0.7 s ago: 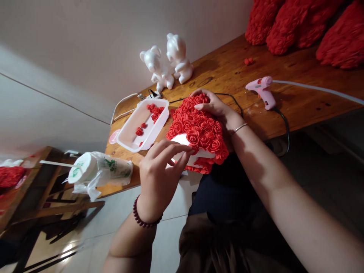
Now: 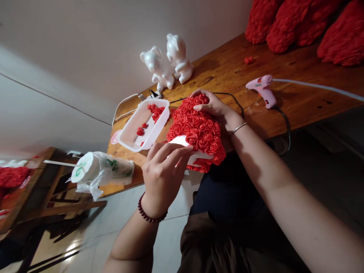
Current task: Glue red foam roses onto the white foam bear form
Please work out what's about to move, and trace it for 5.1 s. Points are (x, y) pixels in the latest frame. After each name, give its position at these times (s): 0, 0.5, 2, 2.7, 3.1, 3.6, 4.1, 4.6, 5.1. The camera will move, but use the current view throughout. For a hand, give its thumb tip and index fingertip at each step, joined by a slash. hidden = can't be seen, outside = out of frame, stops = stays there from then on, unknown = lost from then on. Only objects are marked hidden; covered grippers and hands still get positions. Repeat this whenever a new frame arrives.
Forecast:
foam bear covered in red roses: (196, 133) (193, 134) (192, 134) (196, 134) (186, 132) (188, 133) (185, 133) stops
red foam rose: (140, 131) (140, 131) (140, 131) (140, 131) (140, 131) (139, 132) (158, 133) (186, 134) (187, 140)
left hand: (191, 153)/(192, 151) (187, 154)/(187, 152) (188, 144)/(186, 139) (186, 161)/(184, 157) (179, 160)/(156, 145) (136, 136)/(138, 133) unknown
right hand: (193, 109)/(193, 98) (191, 111)/(191, 100) (191, 112)/(190, 99) (194, 107)/(189, 85) (189, 93)/(185, 91) (184, 102)/(184, 97) (182, 102)/(183, 98) (179, 103)/(181, 100) (178, 104)/(180, 100)

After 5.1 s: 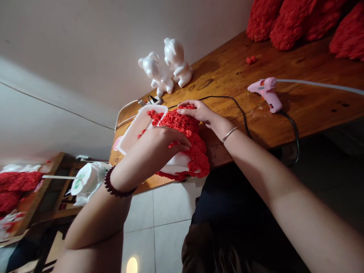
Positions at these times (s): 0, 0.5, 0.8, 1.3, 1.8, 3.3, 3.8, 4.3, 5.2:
foam bear covered in red roses: (184, 143) (182, 141) (181, 142) (179, 141) (185, 137) (189, 141) (195, 143) stops
red foam rose: hidden hidden hidden hidden hidden hidden hidden (144, 121) (189, 145)
left hand: (183, 143)/(187, 150) (185, 170)/(188, 147) (177, 172)/(184, 148) (178, 169)/(182, 144) (183, 167)/(184, 143) unknown
right hand: (176, 112)/(178, 108) (175, 112)/(178, 108) (175, 112)/(179, 108) (183, 117)/(177, 104) (181, 110)/(182, 99) (190, 114)/(183, 102) (190, 112)/(189, 106) (181, 112)/(182, 107) (180, 110)/(181, 109)

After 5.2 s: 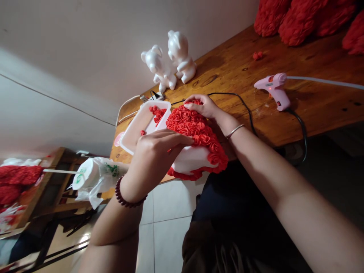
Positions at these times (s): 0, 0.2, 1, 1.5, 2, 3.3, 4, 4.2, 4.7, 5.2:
foam bear covered in red roses: (196, 141) (196, 142) (194, 141) (191, 144) (195, 141) (197, 144) (196, 144) (196, 145) (199, 146) (201, 147)
red foam rose: hidden hidden hidden hidden (154, 116) (195, 148) (192, 150) (196, 148) hidden hidden
left hand: (187, 143)/(192, 145) (190, 143)/(195, 145) (182, 143)/(197, 145) (148, 121)/(163, 112) (161, 113)/(158, 117) (192, 144)/(194, 149) (189, 146)/(191, 154) (174, 148)/(197, 147) (150, 122)/(151, 115) unknown
right hand: (184, 106)/(185, 105) (184, 106)/(185, 105) (184, 107)/(186, 105) (184, 108)/(186, 105) (192, 105)/(188, 108) (183, 105)/(185, 108) (184, 107)/(186, 109) (184, 107)/(186, 108) (189, 109)/(189, 109) (189, 110)/(190, 110)

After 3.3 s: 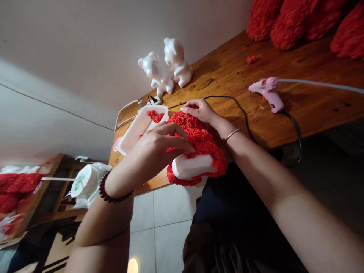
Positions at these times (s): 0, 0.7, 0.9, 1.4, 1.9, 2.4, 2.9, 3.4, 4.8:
red foam rose: hidden hidden hidden hidden hidden (147, 124) (150, 122) (190, 153) (195, 155)
left hand: (189, 149)/(191, 154) (185, 151)/(188, 159) (170, 154)/(193, 152) (148, 127)/(149, 119) unknown
right hand: (180, 109)/(182, 113) (180, 112)/(182, 114) (180, 111)/(183, 113) (186, 114)/(185, 114) (185, 114)/(186, 115) (187, 115)/(186, 115) (187, 115)/(187, 115) (186, 114)/(187, 114) (183, 115)/(185, 115)

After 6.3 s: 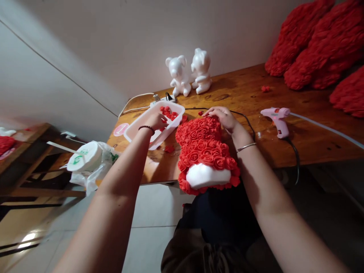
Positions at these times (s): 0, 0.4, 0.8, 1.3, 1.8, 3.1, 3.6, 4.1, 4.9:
foam bear covered in red roses: (205, 153) (206, 154) (207, 152) (207, 154) (209, 154) (209, 153) (211, 154) stops
red foam rose: hidden (163, 112) (197, 162) (201, 163) (205, 166) hidden hidden hidden hidden
red foam rose: hidden hidden hidden hidden hidden hidden hidden (165, 113) (203, 151)
right hand: (209, 114)/(206, 117) (203, 116)/(202, 119) (202, 118)/(201, 119) (197, 119)/(201, 121) (196, 120)/(201, 122) (197, 121)/(201, 122) (206, 118)/(203, 109) (211, 111)/(213, 119) (200, 120)/(211, 121)

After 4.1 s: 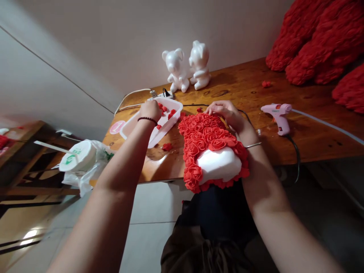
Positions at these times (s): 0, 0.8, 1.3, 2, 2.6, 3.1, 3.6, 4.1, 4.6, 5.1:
red foam rose: (161, 111) (201, 151) (209, 153) hidden hidden hidden hidden hidden hidden hidden
red foam rose: hidden (162, 117) (162, 117) (162, 117) (155, 111) (203, 151) (205, 158) (213, 156) stops
left hand: (171, 109)/(166, 111) (198, 157)/(199, 157) (201, 161)/(210, 160) (153, 117)/(154, 118) (164, 110)/(160, 111) (199, 154)/(199, 154) (197, 151)/(191, 162) (193, 149)/(189, 161) (205, 160)/(197, 146) (219, 169)/(199, 148)
right hand: (209, 108)/(211, 116) (198, 117)/(209, 118) (194, 118)/(207, 120) (200, 118)/(207, 115) (205, 112)/(208, 117) (200, 118)/(205, 119) (197, 119)/(203, 119) stops

